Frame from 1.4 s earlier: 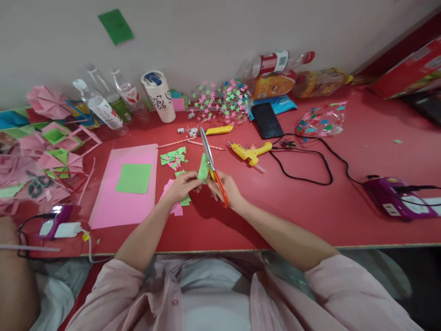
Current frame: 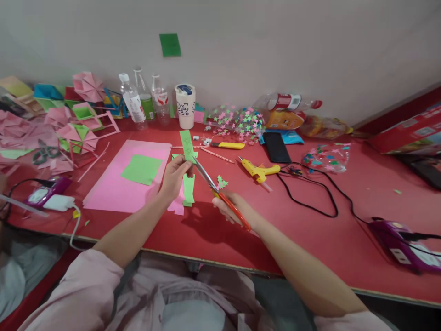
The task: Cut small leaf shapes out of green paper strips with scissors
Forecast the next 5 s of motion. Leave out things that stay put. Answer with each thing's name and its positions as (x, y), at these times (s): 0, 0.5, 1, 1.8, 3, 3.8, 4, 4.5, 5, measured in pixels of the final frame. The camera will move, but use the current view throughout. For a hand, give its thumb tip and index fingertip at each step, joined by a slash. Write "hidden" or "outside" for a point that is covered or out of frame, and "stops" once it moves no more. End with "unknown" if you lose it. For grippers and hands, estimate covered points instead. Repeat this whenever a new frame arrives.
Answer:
green paper strip: (187, 146) (188, 146) (189, 146) (189, 147) (180, 150) (181, 154) (181, 154) (182, 149) (194, 142)

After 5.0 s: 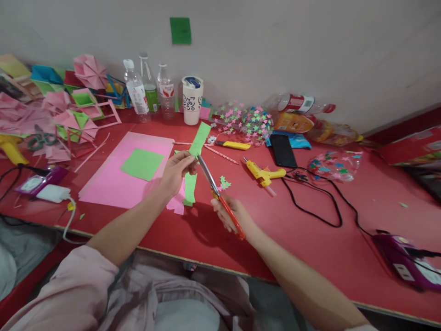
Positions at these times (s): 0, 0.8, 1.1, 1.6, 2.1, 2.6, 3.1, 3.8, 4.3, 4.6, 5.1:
green paper strip: (200, 139) (207, 146) (207, 146) (207, 147) (208, 147) (207, 146) (206, 146) (199, 141) stops

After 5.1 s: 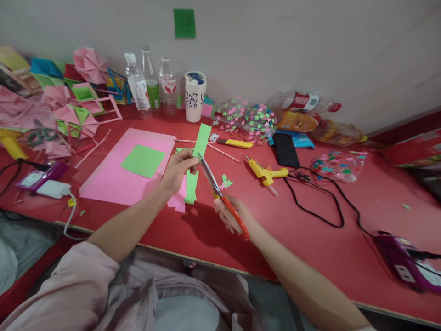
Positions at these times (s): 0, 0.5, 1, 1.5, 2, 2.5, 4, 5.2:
green paper strip: (202, 141) (210, 144) (211, 159) (209, 164) (208, 165) (207, 166) (201, 167) (215, 153)
left hand: (198, 159)/(194, 163) (194, 155)/(191, 158) (193, 153)/(193, 157) (192, 154)/(190, 157) (193, 154)/(191, 158) (192, 154)/(189, 159) (191, 153)/(190, 157) (198, 157)/(196, 161)

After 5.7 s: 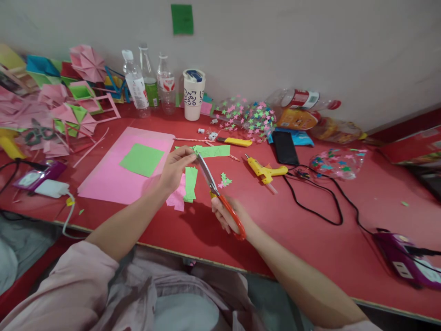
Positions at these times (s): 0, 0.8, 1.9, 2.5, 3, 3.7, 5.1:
red-handled scissors: (216, 191) (230, 180) (262, 171) (245, 175) (245, 175) (223, 188) (222, 188)
green paper strip: (214, 151) (203, 158) (235, 171) (224, 174) (221, 187) (197, 155) (196, 157)
left hand: (196, 155)/(194, 159) (194, 156)/(192, 158) (222, 183)/(219, 187) (220, 173)/(214, 178) (224, 187)/(224, 191) (197, 155)/(198, 161) (198, 155)/(198, 162)
right hand: (209, 195)/(216, 209) (221, 185)/(221, 198) (240, 176)/(243, 187) (228, 181)/(233, 188) (227, 183)/(232, 191) (212, 196)/(228, 201) (212, 193)/(224, 203)

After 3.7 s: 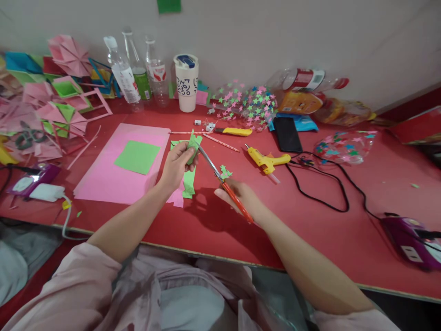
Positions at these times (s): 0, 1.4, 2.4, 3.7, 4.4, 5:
left hand: (193, 149)/(194, 154) (195, 149)/(194, 156) (191, 144)/(191, 152) (196, 148)/(190, 158) (196, 149)/(191, 159) (191, 143)/(187, 148)
right hand: (212, 190)/(228, 195) (211, 187)/(224, 197) (213, 185)/(227, 195) (211, 187)/(219, 200) (213, 186)/(222, 199) (213, 185)/(225, 196)

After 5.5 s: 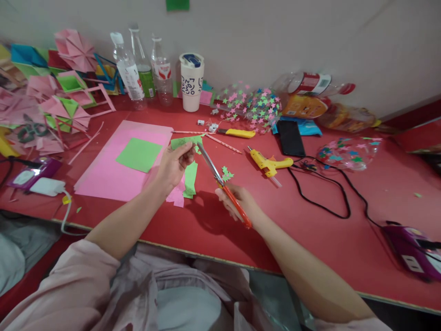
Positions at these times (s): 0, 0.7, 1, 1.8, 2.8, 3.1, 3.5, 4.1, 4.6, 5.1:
green paper strip: (185, 143) (186, 144) (187, 144) (186, 142) (187, 143) (186, 143) (186, 143) (188, 145) (194, 144) (196, 146)
left hand: (192, 143)/(192, 147) (193, 144)/(193, 151) (193, 144)/(193, 152) (192, 142)/(192, 149) (193, 145)/(190, 151) (193, 144)/(191, 153) (192, 144)/(191, 154) (192, 144)/(190, 153) (198, 146)/(198, 155) (199, 149)/(199, 157)

